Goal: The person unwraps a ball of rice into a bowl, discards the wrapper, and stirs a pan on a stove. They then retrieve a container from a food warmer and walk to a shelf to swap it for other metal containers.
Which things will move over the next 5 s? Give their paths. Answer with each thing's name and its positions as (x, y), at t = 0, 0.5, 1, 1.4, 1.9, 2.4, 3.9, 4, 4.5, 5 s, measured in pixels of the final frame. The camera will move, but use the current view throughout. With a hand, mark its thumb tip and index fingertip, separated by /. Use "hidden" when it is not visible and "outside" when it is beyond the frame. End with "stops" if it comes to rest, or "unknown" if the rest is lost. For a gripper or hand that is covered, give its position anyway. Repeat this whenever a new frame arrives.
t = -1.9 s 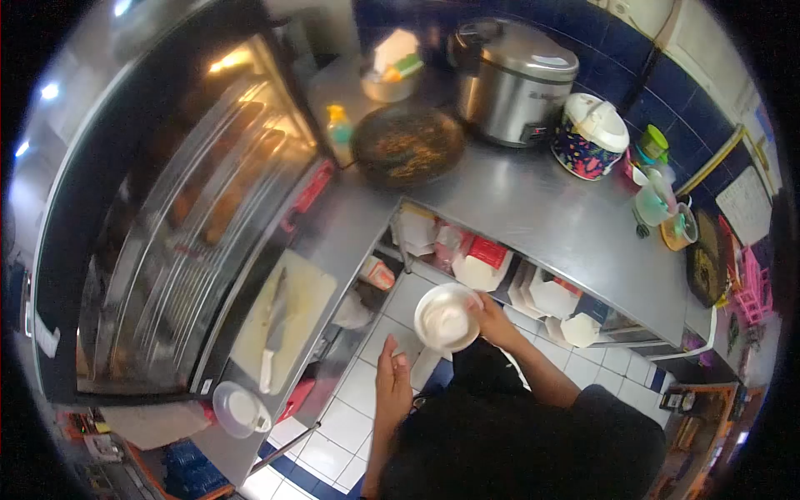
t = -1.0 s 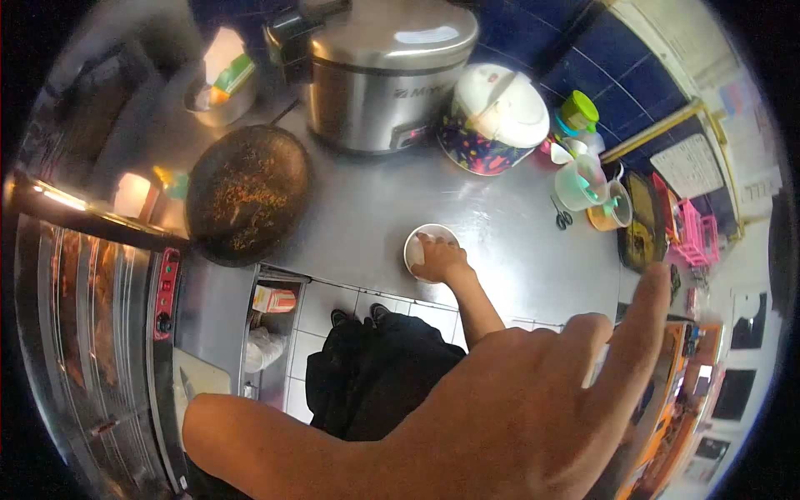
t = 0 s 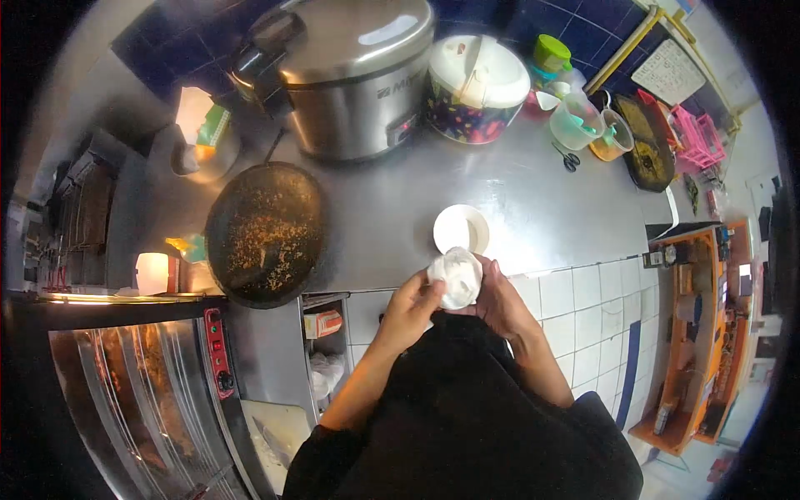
ball of white rice: (455, 279) (474, 273) (501, 264) (499, 265) (503, 243) (457, 234) (472, 219) (473, 219) (477, 239) (480, 241)
white paper rice wrapper: (455, 278) (473, 273) (500, 265) (498, 265) (502, 244) (457, 234) (472, 219) (474, 219) (476, 234) (476, 233)
left hand: (442, 284)/(443, 267) (442, 264)/(453, 254) (469, 257)/(486, 250) (469, 264)/(470, 254) (478, 226)/(467, 223) (431, 246)/(419, 242) (457, 239)/(451, 237) (459, 236)/(453, 234) (464, 221)/(457, 222) (468, 233)/(461, 235)
right hand: (493, 260)/(461, 254) (500, 251)/(474, 258) (504, 218)/(486, 241) (518, 241)/(498, 245) (512, 215)/(496, 243) (471, 246)/(464, 230) (502, 216)/(495, 211) (498, 211)/(493, 208) (480, 218)/(474, 206) (487, 230)/(487, 225)

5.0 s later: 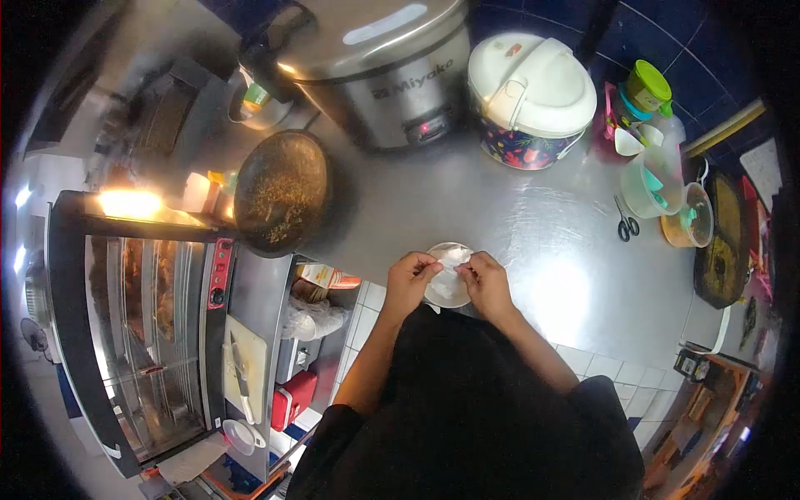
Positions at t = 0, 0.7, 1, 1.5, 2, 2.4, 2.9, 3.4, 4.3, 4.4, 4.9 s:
white paper bowl: (449, 275) (449, 275) (449, 275) (449, 275) (449, 275) (449, 275) (460, 272) (470, 275) (467, 260) (467, 259) (468, 252)
ball of white rice: (448, 280) (457, 274) (461, 272) (467, 263) stops
white paper rice wrapper: (449, 270) (465, 269) (469, 296) (465, 303) (467, 302) (464, 293) (473, 270) (449, 269) (428, 273) (426, 273) (419, 266)
left hand: (440, 266)/(434, 264) (458, 292)/(452, 290) (463, 315)/(462, 309) (451, 297)/(451, 290) (445, 291)/(445, 286) (439, 285)/(435, 279) (455, 269)/(447, 265) (417, 254)/(409, 250) (471, 286)/(463, 283) (470, 286)/(461, 282) (465, 274)/(463, 264)
right hand: (461, 272)/(465, 266) (462, 297)/(471, 272) (477, 308)/(473, 285) (487, 292)/(467, 281) (482, 293)/(470, 285) (495, 289)/(489, 281) (486, 295)/(492, 279) (479, 294)/(488, 281) (488, 276)/(493, 270) stops

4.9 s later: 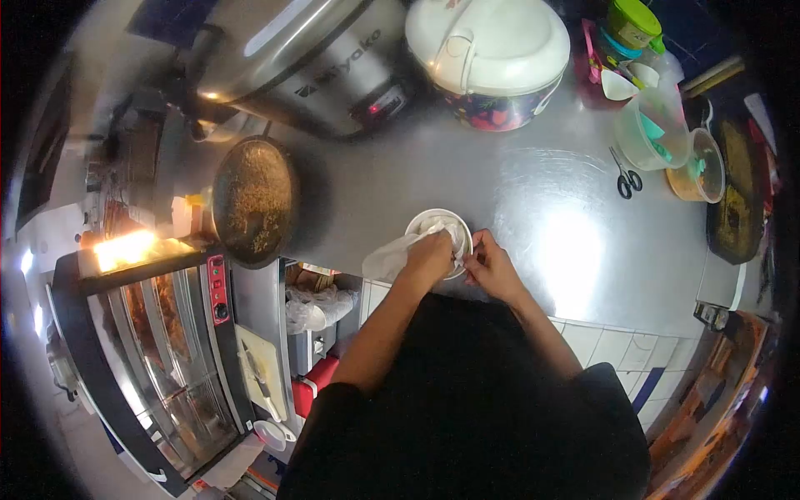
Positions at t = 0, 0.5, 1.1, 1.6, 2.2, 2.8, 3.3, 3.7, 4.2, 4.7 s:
white paper rice wrapper: (398, 255) (413, 255) (443, 250) (407, 256) (346, 346) (332, 478) (306, 496) (274, 490) (236, 480) hidden
stack of round white plastic lids: hidden hidden hidden hidden hidden hidden (97, 429) (97, 429) (127, 471) (301, 451)
left hand: (448, 256)/(444, 246) (444, 289)/(438, 273) (432, 254)/(424, 251) (388, 254)/(392, 248) (320, 342)/(333, 334) (323, 475)/(323, 466) outside/(289, 498) (244, 495)/(254, 489) (228, 478)/(222, 470) (295, 456)/(306, 444)
right hand: (466, 256)/(473, 249) (474, 250)/(481, 241) (479, 248)/(483, 239) (478, 244)/(481, 236) (388, 322)/(357, 327) (343, 490)/(322, 483) (290, 486)/(296, 483) (166, 489)/(155, 488) (149, 478)/(145, 475) (296, 469)/(305, 466)

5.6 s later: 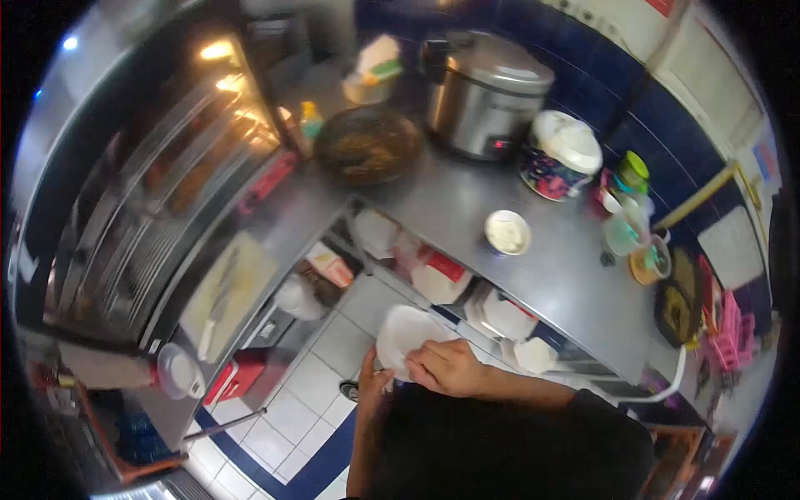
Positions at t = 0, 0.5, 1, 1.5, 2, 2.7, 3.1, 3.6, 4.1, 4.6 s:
white paper rice wrapper: hidden hidden hidden hidden hidden hidden hidden hidden (77, 254) (145, 200)
stack of round white plastic lids: (412, 340) (381, 347) (277, 427) (202, 474) hidden hidden hidden hidden hidden hidden
left hand: (389, 368)/(382, 345) (364, 378)/(355, 363) unknown
right hand: (416, 362)/(418, 358) (511, 250)/(510, 244) unknown

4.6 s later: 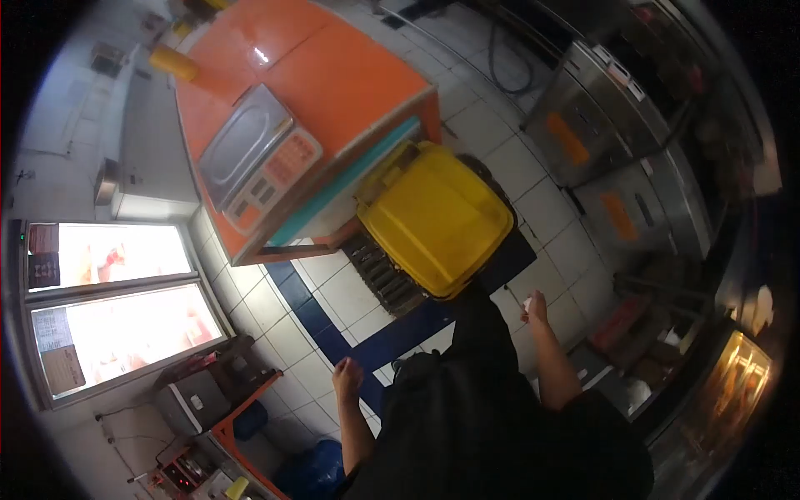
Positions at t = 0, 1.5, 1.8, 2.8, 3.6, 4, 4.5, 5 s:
white paper rice wrapper: (529, 304) (483, 260) hidden hidden hidden hidden hidden hidden
sliding glass door of the food warmer: hidden hidden hidden hidden outside (682, 485) stops
left hand: (349, 359)/(350, 358) (413, 386)/(412, 382) (420, 378)/(418, 376) (592, 217)/(581, 217) (658, 360)/(657, 356) (648, 414)/(646, 410) (641, 441)/(638, 436) (646, 437)/(644, 432)
right hand: (529, 293)/(524, 301) (516, 266)/(511, 264) (549, 286)/(552, 278) (638, 260)/(637, 256) (636, 484)/outside (673, 441)/(682, 447) (653, 456)/(651, 473) (626, 490)/(624, 495)

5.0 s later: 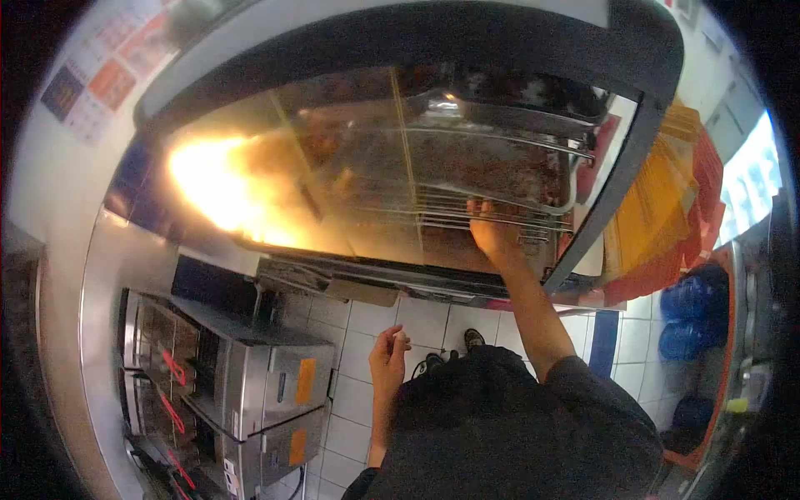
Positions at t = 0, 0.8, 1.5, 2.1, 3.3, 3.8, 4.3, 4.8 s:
rectangular steel sauce container: hidden hidden (504, 222) (508, 248) (509, 314) (368, 393) (281, 495) outside
small metal ladle: hidden hidden hidden hidden (437, 278) (315, 422) outside outside
left hand: (401, 335)/(402, 328) (385, 347)/(387, 339) (416, 352)/(420, 344) (449, 337)/(453, 329) (465, 295)/(462, 294) (335, 439)/(322, 438) outside outside
right hand: (477, 208)/(484, 195) (516, 176)/(511, 172) (510, 226)/(514, 227) (521, 287)/(525, 283) (551, 319)/(549, 318) (398, 379)/(392, 370) (272, 478)/(271, 477) outside

